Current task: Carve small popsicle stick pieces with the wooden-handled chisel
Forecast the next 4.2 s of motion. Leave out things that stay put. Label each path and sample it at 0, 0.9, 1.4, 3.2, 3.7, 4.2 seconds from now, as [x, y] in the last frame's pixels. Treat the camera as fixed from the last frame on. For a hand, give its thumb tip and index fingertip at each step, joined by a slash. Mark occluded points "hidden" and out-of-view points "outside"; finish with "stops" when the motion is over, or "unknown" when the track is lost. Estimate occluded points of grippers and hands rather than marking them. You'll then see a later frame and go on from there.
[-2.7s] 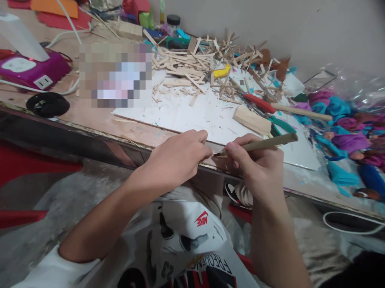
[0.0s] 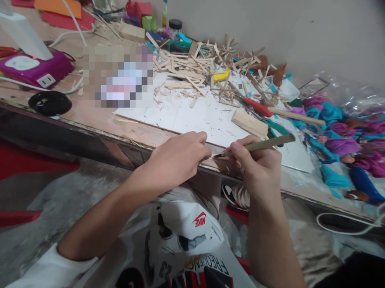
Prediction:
wooden-handled chisel: [254, 146] [241, 145] [242, 146] [242, 147] [241, 147] [239, 148]
small popsicle stick piece: [215, 158] [209, 157] [210, 155] [205, 154] stops
left hand: [192, 155]/[199, 163] [200, 153]/[203, 161] [208, 164]/[204, 153] unknown
right hand: [228, 141]/[229, 153] [218, 143]/[216, 136] [218, 143]/[217, 137] [218, 147]/[217, 144] stops

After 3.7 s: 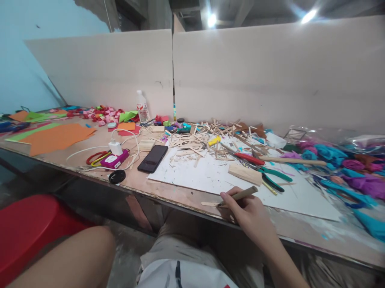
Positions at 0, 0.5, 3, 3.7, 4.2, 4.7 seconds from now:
wooden-handled chisel: [238, 196] [236, 197] hidden [246, 200] [245, 197] [248, 198]
small popsicle stick piece: [209, 204] [209, 204] [211, 205] [216, 208] [214, 202] [214, 202]

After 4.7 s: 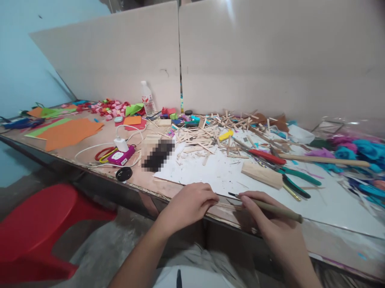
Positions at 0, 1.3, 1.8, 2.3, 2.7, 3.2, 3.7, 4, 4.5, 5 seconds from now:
wooden-handled chisel: [266, 207] [258, 208] [260, 210] [274, 208] [274, 200] [253, 198] [246, 193] [243, 191] [233, 188] [234, 188]
small popsicle stick piece: [224, 206] [228, 209] [221, 204] [221, 204] [227, 209] [227, 214] stops
left hand: [221, 212]/[218, 203] [229, 223]/[226, 216] unknown
right hand: [241, 196]/[240, 201] [235, 200]/[233, 207] [237, 200]/[234, 207] [247, 195]/[247, 196] [246, 195]/[247, 197] [232, 195]/[236, 206] [226, 194]/[233, 206] [222, 195]/[230, 206] [215, 195]/[227, 204] [218, 190]/[231, 208]

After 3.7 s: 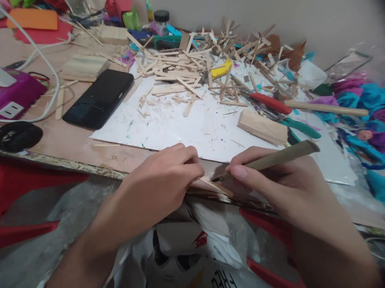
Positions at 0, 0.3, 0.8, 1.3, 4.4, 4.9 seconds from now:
wooden-handled chisel: [263, 162] [257, 159] [240, 154] [237, 151] hidden [256, 261]
small popsicle stick piece: [217, 186] [215, 186] [214, 186] [215, 185] [206, 185] [215, 185]
left hand: [185, 172]/[198, 183] [180, 174]/[195, 186] [184, 171]/[194, 187] [187, 172]/[194, 187] [190, 180]/[187, 193] [189, 178]/[187, 194]
right hand: [224, 165]/[230, 180] [217, 166]/[225, 179] [206, 169]/[221, 176] [210, 158]/[223, 177] unknown

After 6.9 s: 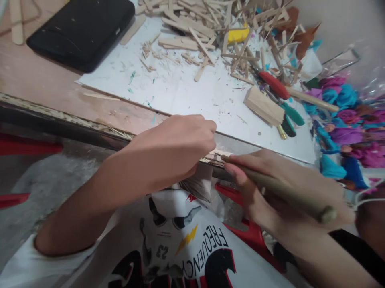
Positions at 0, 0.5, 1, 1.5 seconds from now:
wooden-handled chisel: [274, 186] [277, 182] [281, 179] [273, 193]

